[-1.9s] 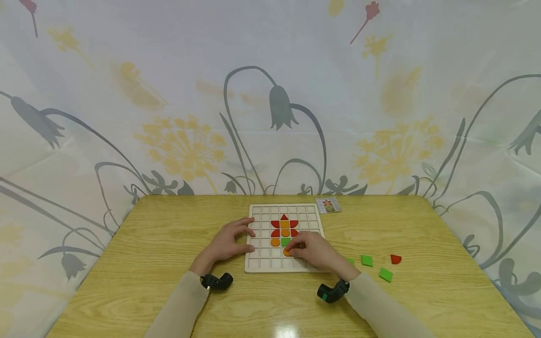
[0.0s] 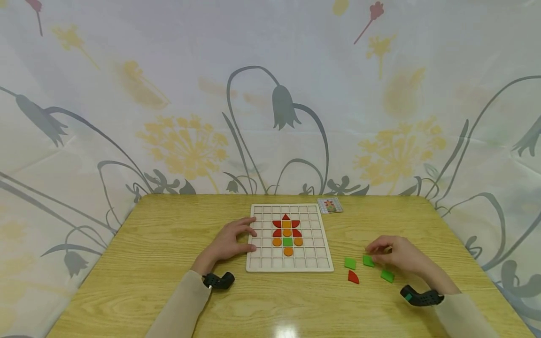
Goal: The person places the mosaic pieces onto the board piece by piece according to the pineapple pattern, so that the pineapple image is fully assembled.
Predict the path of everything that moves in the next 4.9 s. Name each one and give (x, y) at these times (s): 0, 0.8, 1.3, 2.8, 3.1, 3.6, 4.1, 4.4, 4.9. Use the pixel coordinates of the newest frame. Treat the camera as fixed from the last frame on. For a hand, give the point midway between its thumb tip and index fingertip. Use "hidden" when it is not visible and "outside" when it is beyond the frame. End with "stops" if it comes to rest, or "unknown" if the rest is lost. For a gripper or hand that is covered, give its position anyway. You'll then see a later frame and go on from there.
green square mosaic piece: (369, 261) (369, 260) (360, 253) (300, 253) stops
right hand: (368, 253) (365, 257) (358, 251) (300, 252) (300, 252) (300, 251) (305, 246) (320, 242) (348, 252)

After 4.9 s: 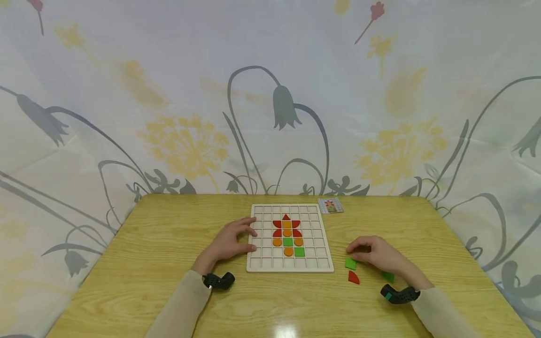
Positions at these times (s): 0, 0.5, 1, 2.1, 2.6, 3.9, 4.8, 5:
green square mosaic piece: (350, 264) (350, 264) (351, 265) (341, 254) (323, 247) (278, 253) stops
right hand: (348, 252) (353, 261) (352, 263) (339, 254) (321, 248) (282, 254) stops

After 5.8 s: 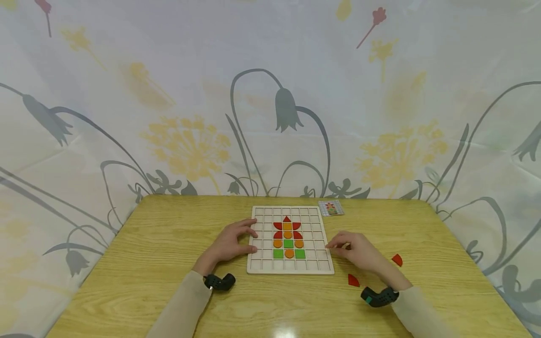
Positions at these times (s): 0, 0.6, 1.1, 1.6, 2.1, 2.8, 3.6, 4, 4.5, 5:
green square mosaic piece: (388, 279) (388, 279) (384, 276) (372, 267) (339, 254) (302, 262) (291, 265) stops
right hand: (332, 248) (380, 269) (380, 272) (371, 264) (339, 251) (303, 262) (293, 265) (291, 263) (306, 255) (340, 257)

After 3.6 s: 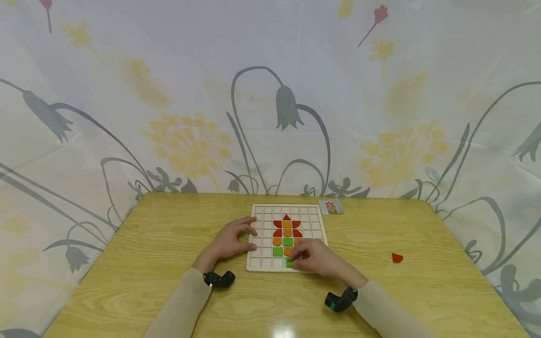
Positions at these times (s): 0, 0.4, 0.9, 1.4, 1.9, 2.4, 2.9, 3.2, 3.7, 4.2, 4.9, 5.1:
red quarter-circle mosaic piece: (352, 279) (352, 279) (352, 279) (352, 279) (352, 279) (351, 279) (350, 277) (351, 274) (354, 265) (335, 254) (300, 260) (300, 261)
right hand: (292, 263) (291, 261) (306, 254) (339, 256) (352, 265) (349, 274) (350, 275) (350, 272) (351, 260) (336, 248) (305, 257) (304, 256)

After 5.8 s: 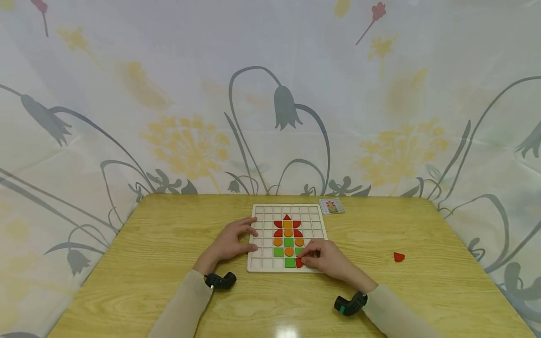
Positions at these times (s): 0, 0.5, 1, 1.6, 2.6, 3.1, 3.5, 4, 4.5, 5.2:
red quarter-circle mosaic piece: (399, 256) (399, 256) (399, 256) (399, 256) (399, 256) (394, 254) (391, 252) (374, 247) (335, 249) (293, 253)
right hand: (302, 258) (301, 262) (301, 260) (318, 251) (393, 250) (391, 250) (390, 251) (372, 243) (336, 246) (294, 249)

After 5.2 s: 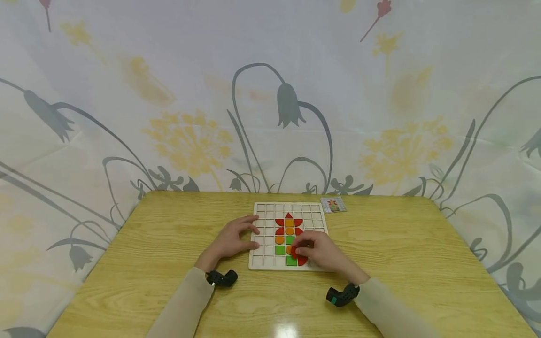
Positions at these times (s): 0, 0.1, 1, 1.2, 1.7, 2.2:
red quarter-circle mosaic piece: (295, 252) (291, 253) (281, 260) stops
right hand: (295, 248) (291, 249) (282, 258) stops

